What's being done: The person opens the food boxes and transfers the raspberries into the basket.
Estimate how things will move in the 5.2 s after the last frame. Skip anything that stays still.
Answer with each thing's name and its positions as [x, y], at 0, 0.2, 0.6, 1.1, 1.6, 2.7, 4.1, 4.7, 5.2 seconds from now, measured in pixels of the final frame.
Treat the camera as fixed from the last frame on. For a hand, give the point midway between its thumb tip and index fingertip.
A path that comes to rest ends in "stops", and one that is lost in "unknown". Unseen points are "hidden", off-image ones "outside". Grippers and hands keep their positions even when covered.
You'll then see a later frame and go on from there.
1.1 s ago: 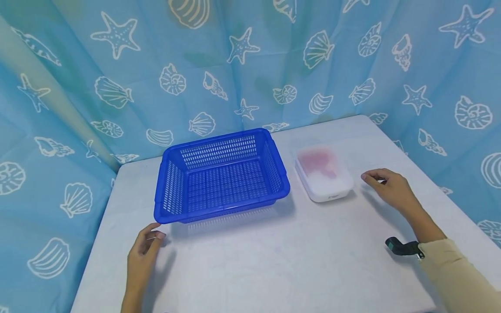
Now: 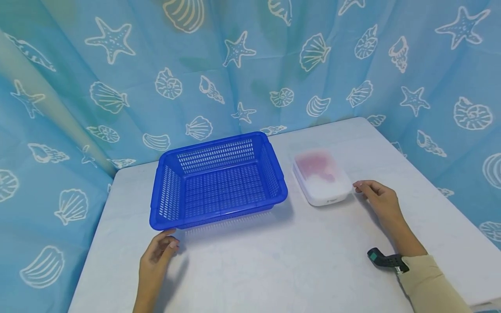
left hand: [182, 233] [185, 234] [196, 236] [200, 236] [215, 236] [238, 234] [264, 229] [276, 227] [282, 224]

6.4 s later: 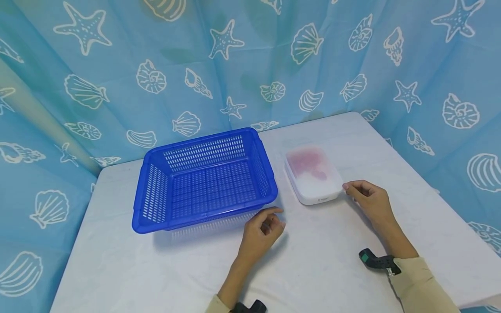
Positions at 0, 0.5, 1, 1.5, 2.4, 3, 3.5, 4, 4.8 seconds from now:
left hand: [286, 216] [289, 212] [293, 209] [295, 205] [296, 200] [297, 199] [298, 200] [301, 197] [300, 193]

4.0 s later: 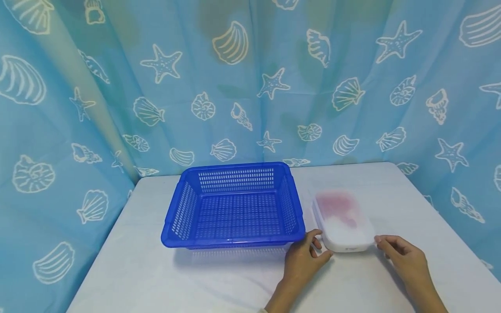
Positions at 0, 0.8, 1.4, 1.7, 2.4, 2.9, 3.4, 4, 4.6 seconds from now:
translucent plastic box lid: [344, 218] [344, 218] [345, 216] [347, 216] [353, 214] [386, 197] [405, 199] [407, 207] [402, 214]
right hand: [374, 235] [373, 235] [374, 234] [376, 231] [386, 219] [414, 215] [413, 223] [408, 228] [394, 237]

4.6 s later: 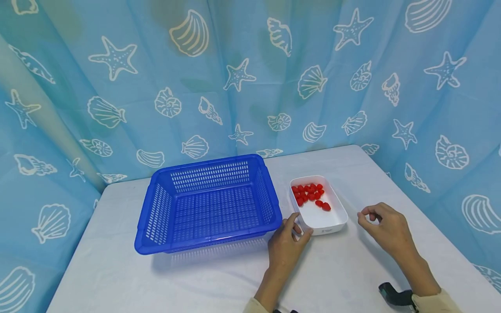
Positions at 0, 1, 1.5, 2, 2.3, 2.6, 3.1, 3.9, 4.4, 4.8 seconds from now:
translucent plastic box lid: [366, 193] [356, 195] stops
left hand: [307, 219] [306, 218] [306, 218] [306, 218] [305, 218] [305, 220] [303, 229] [284, 239] [268, 241] [259, 242]
right hand: [361, 215] [349, 211] [339, 207] [333, 202] [331, 201] [328, 202] stops

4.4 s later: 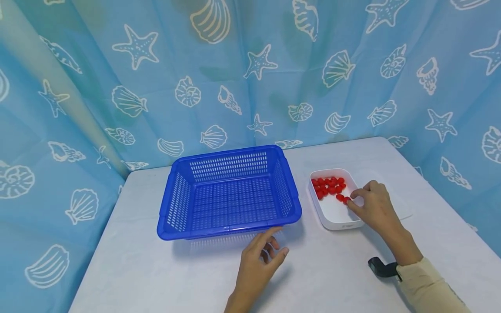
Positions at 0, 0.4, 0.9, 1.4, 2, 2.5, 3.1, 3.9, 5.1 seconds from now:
red raspberry: [347, 201] [347, 200] [347, 200] [348, 196] [347, 197] [345, 198] [342, 199] [340, 199] [301, 187]
left hand: [287, 235] [278, 236] [267, 235] [252, 231] [227, 228] [210, 226] [188, 223] [167, 221] [168, 219]
right hand: [350, 200] [349, 200] [347, 201] [349, 198] [348, 199] [346, 200] [344, 201] [341, 201] [305, 187]

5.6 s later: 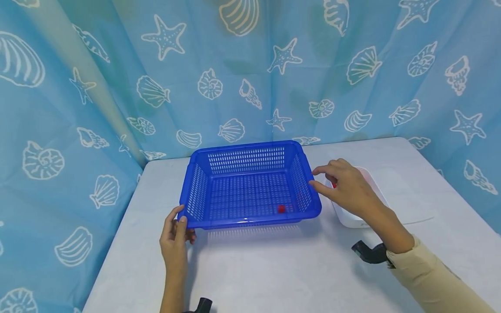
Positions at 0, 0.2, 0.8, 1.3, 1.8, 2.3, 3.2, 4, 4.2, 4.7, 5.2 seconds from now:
red raspberry: [356, 197] [356, 197] [356, 197] [356, 197] [356, 197] [356, 197] [358, 195] [352, 190] [351, 189] [346, 187] [332, 185]
right hand: [314, 179] [321, 179] [347, 182] [356, 187] [357, 192] [356, 194] [356, 198] [353, 192] [351, 191] [346, 188] [335, 184]

